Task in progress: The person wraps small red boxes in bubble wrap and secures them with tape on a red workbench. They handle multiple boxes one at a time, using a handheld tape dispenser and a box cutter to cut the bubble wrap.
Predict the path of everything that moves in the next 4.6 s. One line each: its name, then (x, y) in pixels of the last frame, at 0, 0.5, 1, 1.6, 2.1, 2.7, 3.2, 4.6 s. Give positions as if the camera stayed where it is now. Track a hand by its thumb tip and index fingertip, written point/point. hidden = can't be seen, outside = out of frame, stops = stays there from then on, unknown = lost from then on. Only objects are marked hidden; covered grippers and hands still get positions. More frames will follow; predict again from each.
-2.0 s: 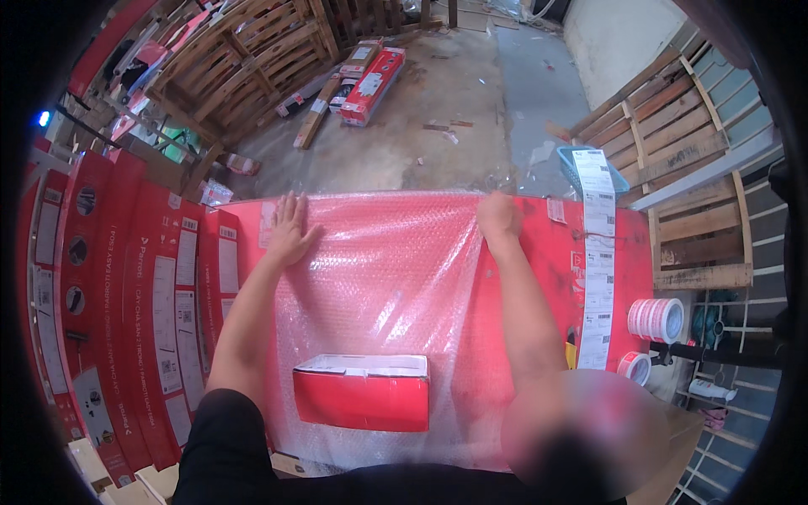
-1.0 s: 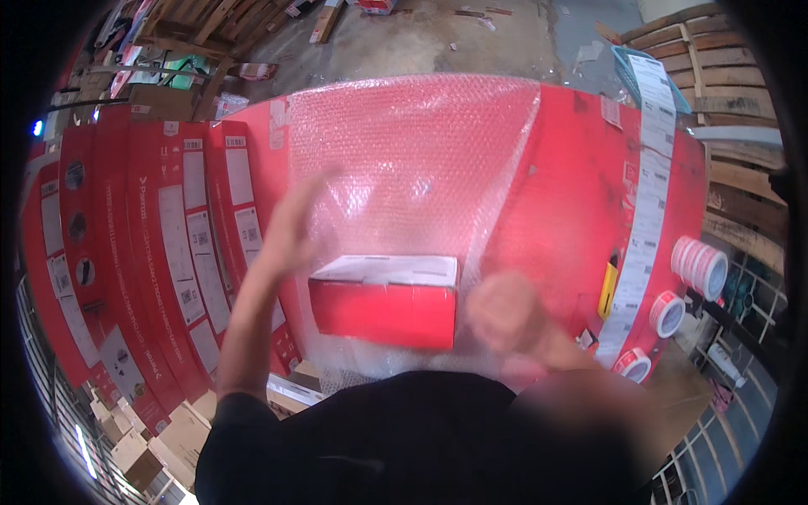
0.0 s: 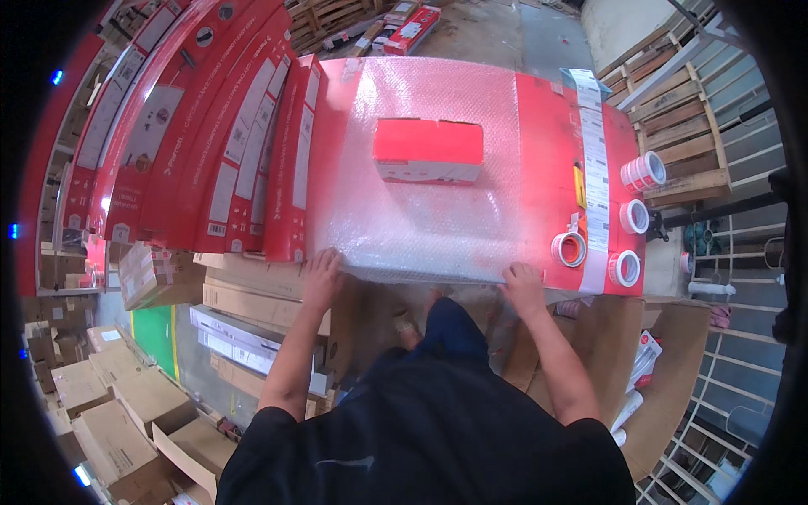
large bubble wrap sheet: (427, 183) (429, 169) (431, 159) (431, 159) (428, 173) (427, 170) (430, 134) (431, 149)
left hand: (340, 277)/(339, 255) (347, 257)/(337, 255) (382, 140)/(374, 157) (369, 142)/(372, 149) (344, 268)/(344, 270) (315, 199)/(319, 202) (340, 144)/(320, 121) (391, 129)/(381, 135)
right hand: (500, 288)/(504, 273) (503, 281)/(503, 276) (461, 160)/(468, 161) (475, 168)/(479, 163) (496, 285)/(509, 285) (539, 206)/(539, 188) (544, 155)/(545, 145) (485, 151)/(488, 158)

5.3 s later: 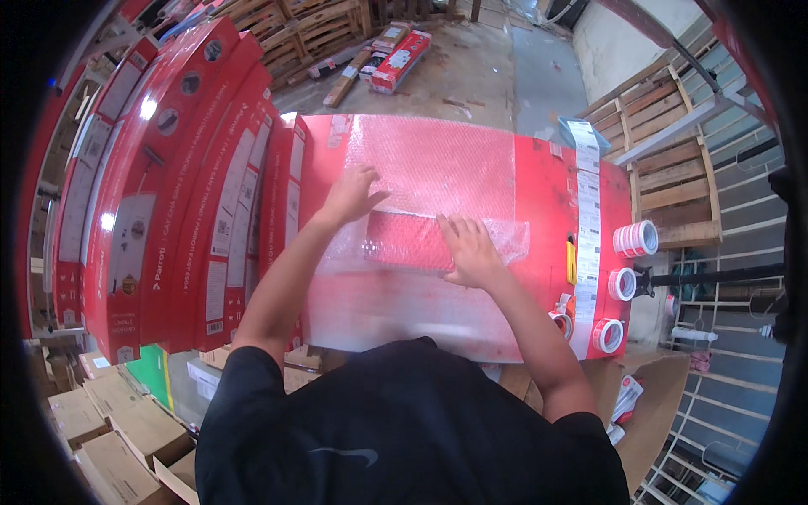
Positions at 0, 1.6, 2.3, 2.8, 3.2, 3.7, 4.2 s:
small red and white box: (420, 241) (423, 260) stops
large bubble wrap sheet: (425, 221) (432, 232) (419, 207) (427, 236) stops
bubble wrap piece: hidden hidden hidden (442, 156) (437, 153) (462, 90) (507, 73)
yellow and black box cutter: (571, 259) (569, 250) (358, 157) (529, 198) (570, 223) stops
left hand: (391, 201)/(379, 177) (385, 240)/(378, 233) (355, 181)/(371, 137) (347, 186)/(370, 145) (358, 158)/(364, 147) (347, 53)/(339, 36) (409, 69)/(401, 70)
right hand: (444, 275)/(444, 216) (556, 253)/(571, 247) (372, 165)/(370, 164) (536, 206)/(531, 199) (517, 186)/(514, 168) (551, 102)/(550, 102) (648, 124)/(644, 114)

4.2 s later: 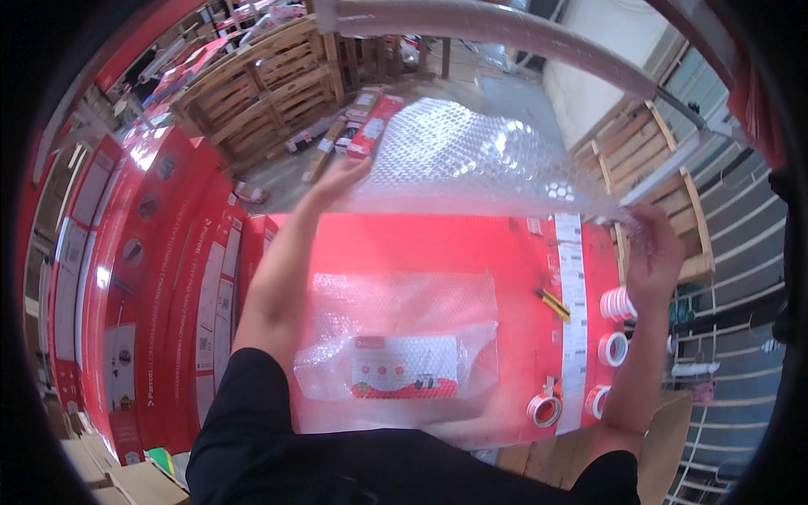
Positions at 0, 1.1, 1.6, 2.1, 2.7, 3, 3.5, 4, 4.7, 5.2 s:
small red and white box: (404, 367) (404, 367) (409, 366) (410, 364) (402, 362) (401, 359) (398, 348) (399, 357) (413, 348) (405, 348)
large bubble wrap sheet: (401, 346) (401, 346) (392, 341) (389, 352) (402, 364) (404, 364) (403, 354) (387, 367) (390, 367) (395, 357)
bubble wrap piece: (473, 162) (399, 179) (399, 179) (399, 179) hidden hidden hidden hidden hidden hidden
orange tape dispenser with tape roll: (545, 407) (545, 407) (545, 407) (545, 407) (545, 407) (545, 407) (546, 401) (431, 364) (354, 328) (480, 438)
left hand: (371, 166)/(364, 163) (270, 229)/(265, 219) (417, 406)/(425, 363) (414, 392)/(426, 361) (365, 346)/(370, 321) (322, 372)/(318, 342) (386, 399)/(373, 348) (407, 394)/(384, 358) (417, 382)/(392, 355) (412, 384)/(387, 364)
right hand: (631, 220)/(627, 207) (475, 263)/(496, 239) (406, 303)/(403, 283) (406, 311)/(412, 304) (397, 394)/(398, 345) (401, 394)/(394, 349) (531, 389)/(553, 378) (441, 351)/(454, 329) (359, 328)/(364, 320) (483, 443)/(487, 415)

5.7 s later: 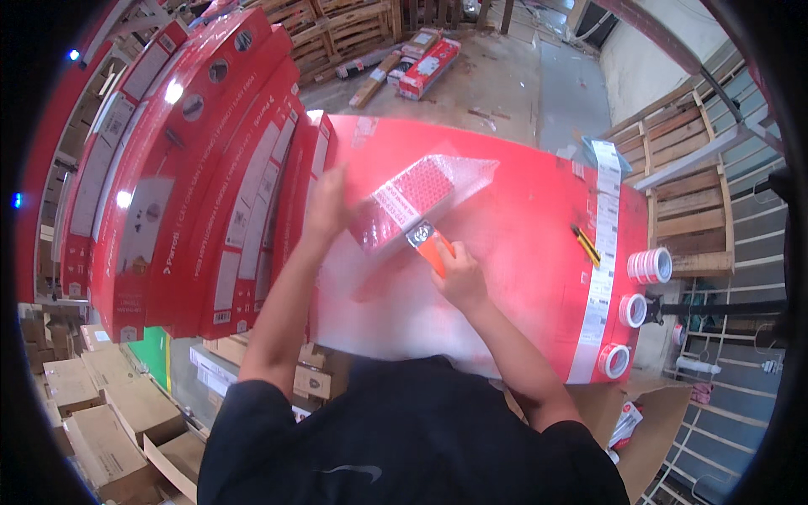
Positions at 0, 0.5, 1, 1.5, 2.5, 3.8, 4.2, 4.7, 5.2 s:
small red and white box: (401, 206) (376, 185) (408, 201) (391, 194) (420, 193) (425, 301) (436, 304) (435, 287) (442, 272)
large bubble wrap sheet: (407, 203) (376, 186) (409, 202) (390, 194) (424, 187) (418, 297) (430, 296) (428, 283) (441, 270)
orange tape dispenser with tape roll: (433, 250) (377, 183) (464, 292) (421, 258) (543, 302) (546, 317) (546, 317) (546, 317) (533, 315)
left hand: (380, 216)/(351, 171) (375, 232)/(345, 171) (384, 250)/(364, 192) (383, 252)/(367, 190) (408, 222)/(390, 166) (408, 335)/(388, 282) (424, 368)/(419, 294) (411, 341)/(422, 287) (439, 301)/(441, 291)
right hand: (438, 273)/(441, 238) (382, 202)/(383, 172) (463, 311)/(467, 278) (421, 277)/(428, 242) (529, 294)/(549, 272) (441, 362)/(438, 302) (449, 356)/(455, 311) (420, 320)/(404, 298) (541, 321)/(551, 312)

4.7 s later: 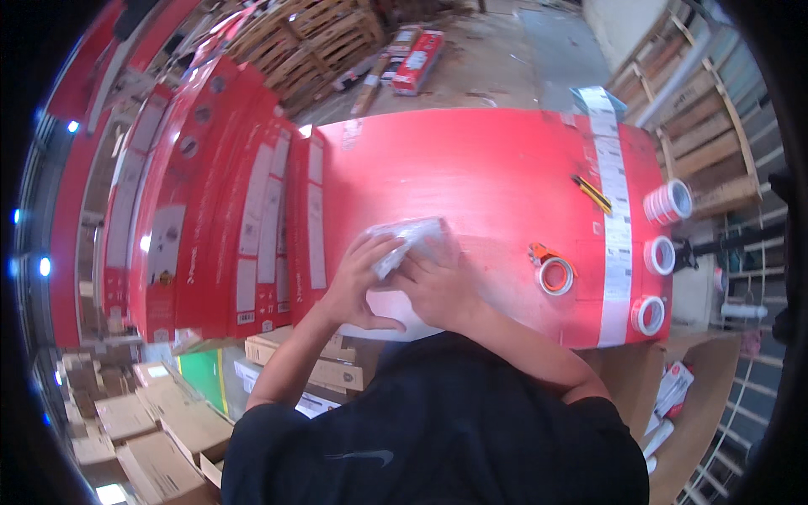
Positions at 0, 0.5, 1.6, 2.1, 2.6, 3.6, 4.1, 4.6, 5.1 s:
small red and white box: (410, 252) (428, 240) (427, 235) (412, 202) (401, 176) (401, 184) stops
large bubble wrap sheet: (410, 252) (427, 240) (394, 230) (408, 204) (406, 188) (412, 202) (410, 202) (410, 201) (403, 195)
orange tape dispenser with tape roll: (553, 271) (550, 279) (440, 292) (431, 261) (397, 182) stops
left hand: (401, 310)/(400, 255) (432, 270)/(429, 260) (450, 273)/(454, 269) (405, 220)/(387, 202) (410, 257)/(377, 223) (414, 285)/(385, 260) (371, 290)/(362, 274) (358, 269)/(368, 263) (376, 252)/(398, 260)
right hand: (412, 290)/(391, 271) (561, 283)/(570, 272) (438, 315)/(469, 270) (434, 285)/(447, 250) (440, 198)/(457, 176) (434, 274)/(422, 266) (425, 298)/(416, 297) (472, 228)/(466, 225) (421, 237)/(416, 233)

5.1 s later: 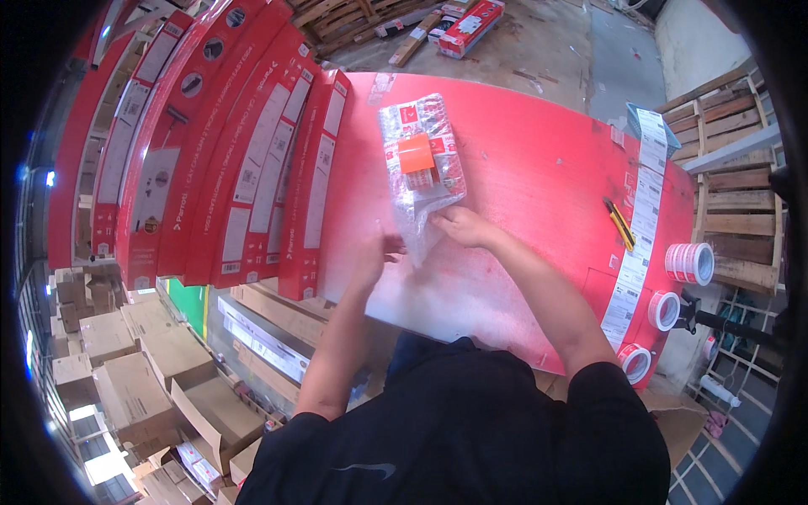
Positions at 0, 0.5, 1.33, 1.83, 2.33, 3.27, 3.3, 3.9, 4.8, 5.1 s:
small red and white box: (422, 151) (422, 152) (428, 155) (428, 147) (432, 144) (418, 208) (413, 209) (430, 208) (413, 202) (414, 204)
large bubble wrap sheet: (422, 169) (423, 159) (428, 159) (424, 148) (427, 144) (418, 204) (412, 205) (423, 208) (412, 205) (413, 207)
orange tape dispenser with tape roll: (417, 159) (417, 159) (417, 159) (416, 141) (463, 244) (431, 185) (413, 186) (470, 309) (568, 346) (568, 346)
left hand: (379, 223)/(401, 234) (407, 202)/(429, 198) (438, 227)/(400, 195) (424, 188)/(414, 168) (442, 200)/(418, 164) (380, 191)/(382, 150) (373, 193)/(373, 155) (377, 185)/(375, 174) (441, 248)/(417, 211) (415, 256)/(410, 245)
right hand: (430, 220)/(426, 212) (449, 219)/(429, 226) (448, 218)/(453, 212) (415, 146)/(437, 130) (462, 262)/(470, 237) (428, 228)/(431, 178) (414, 220)/(416, 174) (462, 324)/(469, 287) (555, 262)/(578, 243) (446, 217)/(456, 206)

